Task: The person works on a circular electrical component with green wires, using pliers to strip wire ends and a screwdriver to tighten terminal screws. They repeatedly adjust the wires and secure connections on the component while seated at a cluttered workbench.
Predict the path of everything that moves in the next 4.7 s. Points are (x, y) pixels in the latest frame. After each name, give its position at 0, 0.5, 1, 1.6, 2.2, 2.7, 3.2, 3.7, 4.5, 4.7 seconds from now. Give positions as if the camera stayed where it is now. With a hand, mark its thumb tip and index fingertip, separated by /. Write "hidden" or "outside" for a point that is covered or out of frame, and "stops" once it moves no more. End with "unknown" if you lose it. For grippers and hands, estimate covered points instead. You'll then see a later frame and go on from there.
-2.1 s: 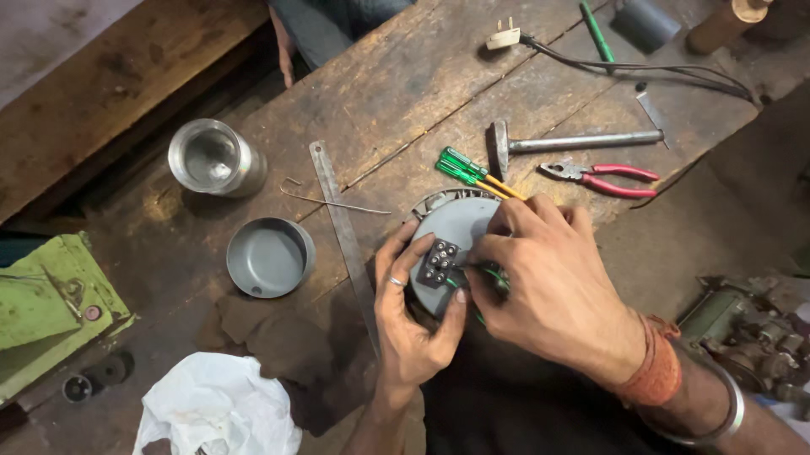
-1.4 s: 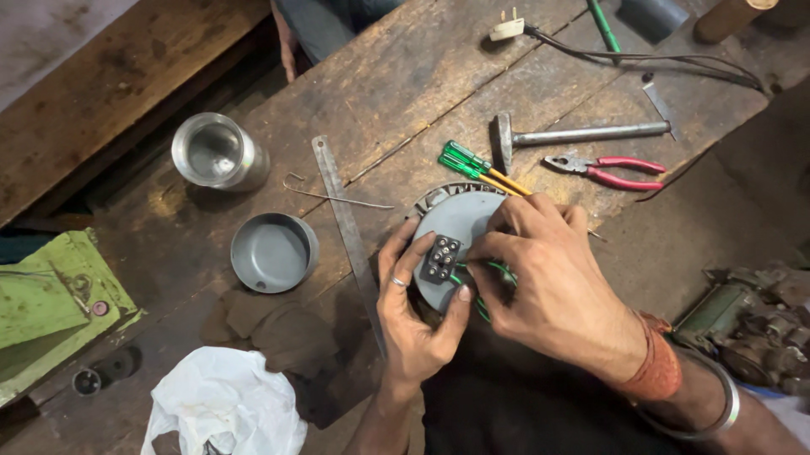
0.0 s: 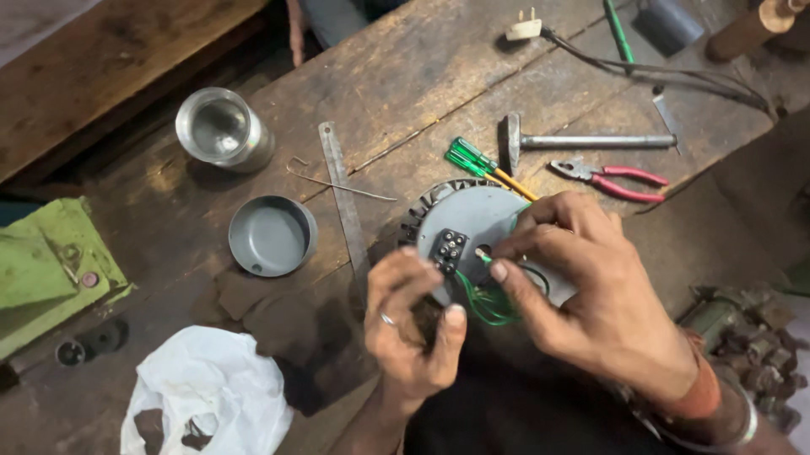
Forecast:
red-handled pliers: (602, 177) (602, 177) (583, 185) (610, 256) (606, 253) (654, 207) (593, 191) (565, 193) stops
white capacitor with green wires: (506, 286) (507, 268) (540, 264) (551, 257) (539, 262) (530, 265) (525, 272) (479, 290) (484, 294) (485, 294)
left hand: (460, 304)/(439, 269) (485, 262)/(456, 245) (544, 237)/(532, 218) (542, 235)/(546, 226) (539, 239)/(542, 232) (509, 239)/(500, 221) (456, 256)/(456, 236) (445, 251)/(431, 220) (448, 286)/(418, 220) (450, 288)/(414, 234)
right hand: (500, 278)/(503, 258) (610, 190)/(595, 173) (602, 212)/(594, 193) (625, 287)/(611, 256) (613, 261)/(612, 250) (641, 258)/(631, 220) (600, 201)/(606, 179) (469, 260)/(457, 238) (487, 294)/(493, 264) (491, 288)/(492, 263)

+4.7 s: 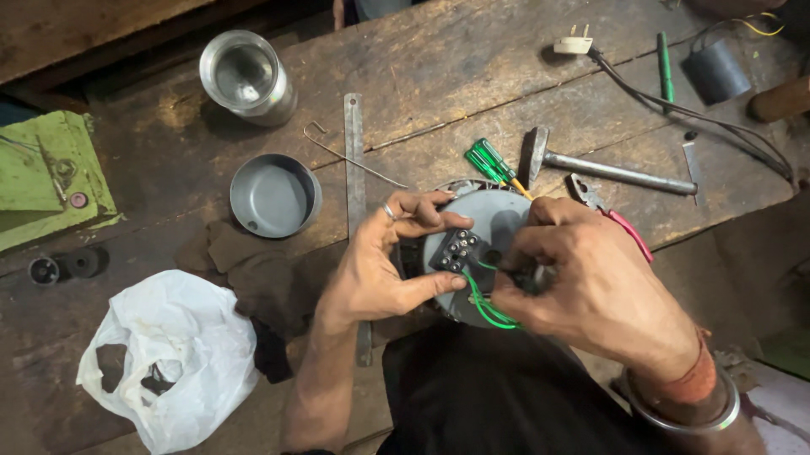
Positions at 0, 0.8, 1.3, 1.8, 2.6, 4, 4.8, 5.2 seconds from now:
long screwdriver with green handle and yellow shaft: (515, 183) (515, 183) (515, 183) (515, 183) (496, 186) (461, 229) (431, 254) (468, 264)
white capacitor with green wires: (496, 301) (498, 300) (497, 299) (520, 295) stops
left hand: (460, 288)/(435, 226) (457, 287)/(436, 223) (458, 288)/(443, 227) (459, 275)/(460, 245) (466, 276)/(461, 265) stops
right hand: (506, 297)/(512, 271) (497, 287)/(501, 269) (480, 277)/(494, 247) (601, 207)/(601, 200) (486, 188)/(485, 172) (712, 83)/(690, 86) (621, 136)/(607, 106) (500, 261)/(476, 113)

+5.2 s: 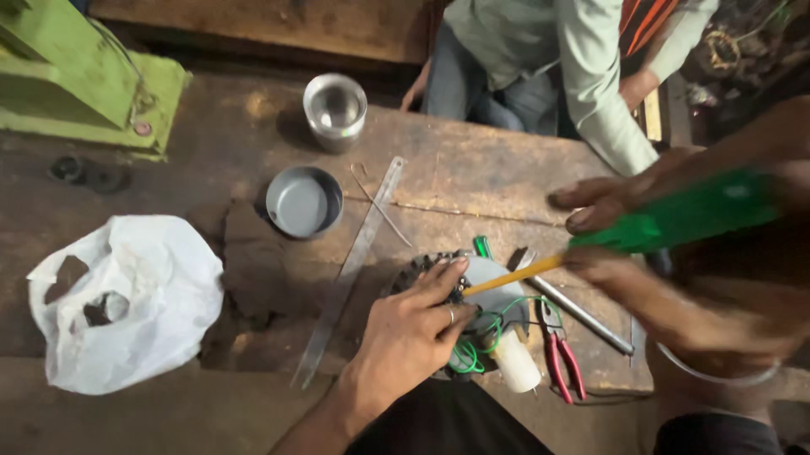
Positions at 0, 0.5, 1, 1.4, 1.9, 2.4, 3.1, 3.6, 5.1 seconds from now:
long screwdriver with green handle and yellow shaft: (589, 249) (608, 273) (650, 257) (631, 268) (620, 277) (607, 284) (589, 274) (674, 290) (585, 244)
left hand: (461, 322)/(471, 310) (456, 324)/(468, 312) (460, 323)/(466, 310) (462, 321)/(470, 307) (468, 319)/(473, 305) (469, 314)/(475, 300) (465, 309)/(472, 297) (465, 309)/(472, 295) (441, 309)/(450, 296)
right hand: (612, 251)/(619, 178) (573, 289)/(712, 167) (595, 286)/(742, 194) (608, 274)/(709, 177) (613, 290)/(750, 181) (637, 278)/outside (603, 302)/(711, 185) (645, 317)/(592, 285) (593, 285)/(666, 227)

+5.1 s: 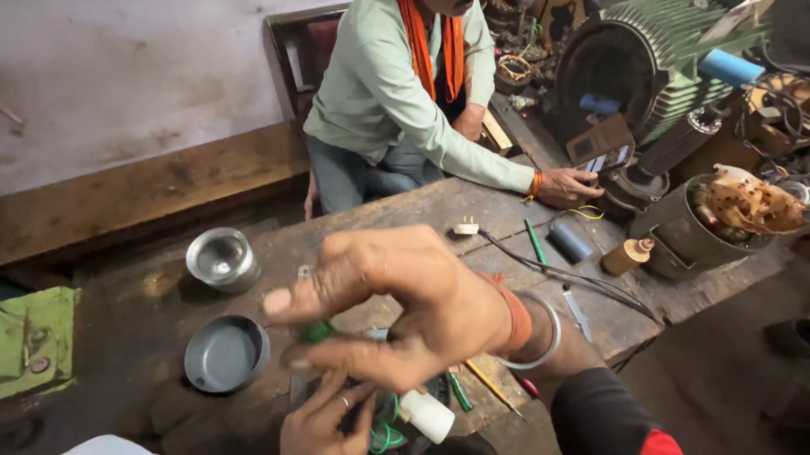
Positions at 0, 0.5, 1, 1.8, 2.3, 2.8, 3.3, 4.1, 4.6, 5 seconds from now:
long screwdriver with green handle and yellow shaft: (321, 334) hidden hidden hidden hidden hidden (325, 329) (295, 325) (504, 292) (459, 363)
left hand: (371, 402)/(371, 386) (379, 408)/(385, 385) (374, 395)/(376, 377) (380, 392)/(380, 377) (372, 393)/(371, 373) (371, 394)/(368, 382) (373, 401)/(371, 384) (371, 396)/(366, 379) (368, 392)/(364, 375) (379, 453)/(295, 374)
right hand: (315, 371)/(312, 316) (388, 285)/(420, 363) (316, 332)/(370, 389) (346, 293)/(342, 362) (347, 335)/(315, 340) (344, 271)/(352, 350) (292, 305)/(261, 361) (295, 313)/(251, 259) (561, 223)/(530, 219) (443, 338)/(446, 316)

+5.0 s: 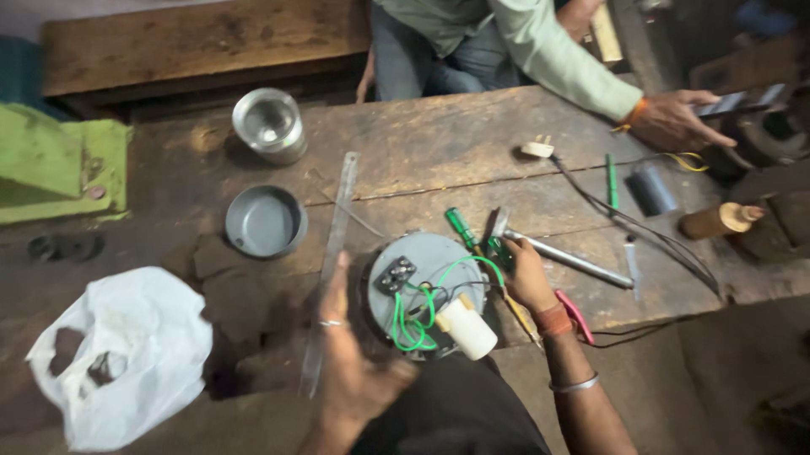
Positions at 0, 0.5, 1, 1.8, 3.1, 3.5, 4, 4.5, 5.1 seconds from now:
red-handled pliers: (570, 311) (570, 311) (570, 311) (570, 311) (570, 311) (570, 311) (570, 311) (539, 286) (620, 285)
white capacitor with green wires: (458, 326) (458, 326) (458, 326) (432, 352) (408, 325) (422, 335) (421, 348) (413, 334) (414, 336)
left hand: (420, 353)/(345, 257) (447, 354)/(371, 263) (369, 336)/(425, 232) (457, 346)/(480, 309) (462, 358)/(476, 332) (459, 362)/(471, 337) (443, 363)/(445, 349) (438, 350)/(436, 338) (437, 349)/(435, 335)
right hand: (491, 260)/(499, 239) (494, 273)/(498, 251) (433, 375)/(475, 339) (495, 360)/(497, 327) (497, 357)/(504, 337) (487, 357)/(488, 347) (530, 310)/(533, 304) (546, 313)/(547, 293) (639, 276)/(614, 265)

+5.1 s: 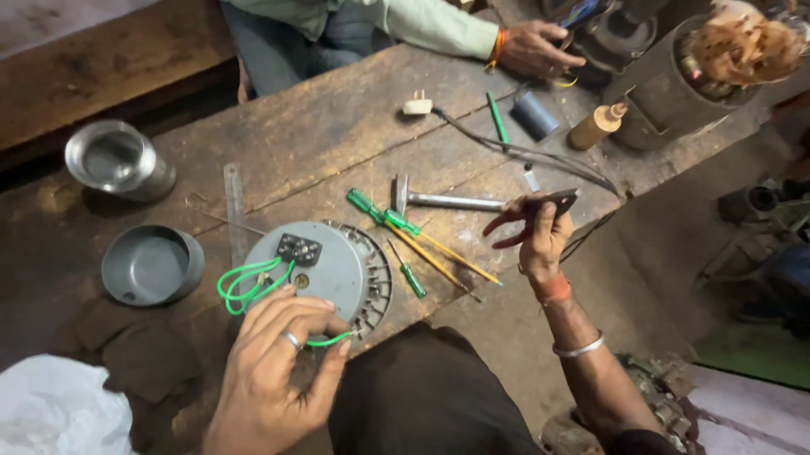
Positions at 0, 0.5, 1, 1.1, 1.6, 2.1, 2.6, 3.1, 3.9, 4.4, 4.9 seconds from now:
red-handled pliers: (529, 212) (505, 225) (507, 226) (526, 261) (469, 296) (475, 330) (476, 313) (470, 324) (466, 333) (473, 353) (497, 284)
white capacitor with green wires: (311, 334) (313, 332) (317, 335) (330, 338) (326, 343) (340, 343) (340, 346) (345, 347) (350, 346) (357, 347) (328, 345)
left hand: (341, 338)/(331, 326) (346, 332)/(333, 321) (349, 340)/(337, 317) (355, 345)/(343, 323) (358, 350)/(344, 337) (358, 348)/(348, 337) (358, 351)/(346, 339) (364, 346)/(352, 336) (370, 346)/(361, 334) (373, 349)/(361, 338) (374, 361)/(355, 344)
right hand: (545, 199)/(522, 195) (496, 227)/(495, 213) (531, 255)/(525, 224) (540, 265)/(537, 246) (486, 296)/(501, 277) (508, 349)/(500, 349) (507, 314)/(503, 301) (500, 318)/(500, 316) (488, 330)/(480, 322) (504, 370)/(482, 358) (529, 311)/(511, 292)

